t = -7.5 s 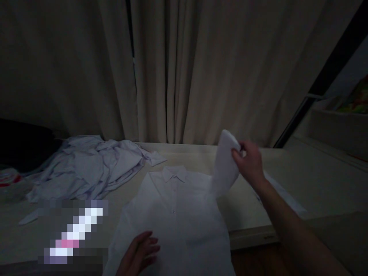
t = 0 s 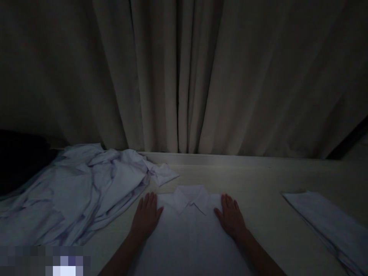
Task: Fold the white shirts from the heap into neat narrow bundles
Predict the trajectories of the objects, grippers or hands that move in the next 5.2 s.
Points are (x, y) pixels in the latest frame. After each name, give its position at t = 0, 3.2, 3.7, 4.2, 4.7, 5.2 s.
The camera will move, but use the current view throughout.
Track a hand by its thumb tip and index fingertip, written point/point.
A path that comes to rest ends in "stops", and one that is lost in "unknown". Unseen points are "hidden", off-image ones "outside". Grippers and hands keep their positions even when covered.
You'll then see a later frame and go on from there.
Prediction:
white collared shirt: (190, 245) hidden hidden outside outside outside

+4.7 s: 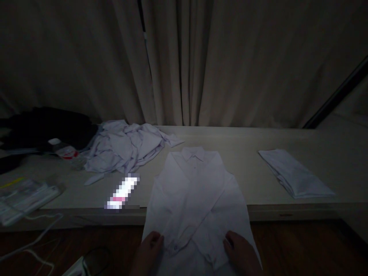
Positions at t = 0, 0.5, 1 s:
white collared shirt: (197, 212) (194, 205) (193, 195)
left hand: (161, 235)/(161, 241) (152, 184)/(153, 183) (156, 177)/(156, 177)
right hand: (226, 241)/(226, 244) (224, 231)/(224, 236) (223, 220)/(222, 225)

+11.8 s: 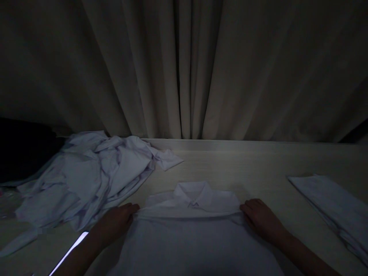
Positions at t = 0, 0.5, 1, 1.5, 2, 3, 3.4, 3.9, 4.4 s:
white collared shirt: (193, 238) (189, 231) (192, 229) (196, 223) (192, 227) (193, 225) (191, 223) (201, 223) (196, 223)
left hand: (129, 214)/(137, 214) (183, 201)/(179, 197) (181, 189)/(186, 190) (189, 182)/(190, 182) (177, 203)/(176, 205) (184, 195)/(186, 196) (188, 185)/(189, 187) (184, 174)/(183, 174) (153, 183)/(151, 181)
right hand: (247, 212)/(242, 212) (194, 202)/(195, 193) (199, 192)/(199, 189) (204, 186)/(202, 184) (207, 198)/(204, 199) (199, 186)/(199, 184) (195, 176)/(194, 175) (223, 181)/(220, 179) (232, 175)/(230, 177)

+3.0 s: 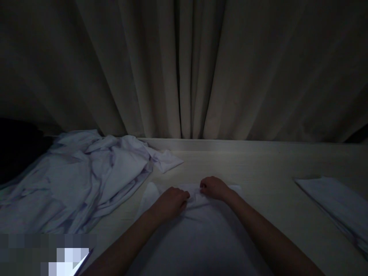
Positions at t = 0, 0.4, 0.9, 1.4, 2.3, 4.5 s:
white collared shirt: (195, 236) (193, 235) (204, 233) (197, 233) (192, 230) (198, 254)
left hand: (185, 202)/(187, 203) (189, 191)/(191, 193) (185, 178)/(184, 177) (150, 187)/(149, 185) (139, 199)/(138, 206) outside
right hand: (202, 191)/(201, 188) (196, 179)/(195, 178) (226, 185)/(224, 182) (236, 178)/(234, 180) (239, 183)/(238, 188) outside

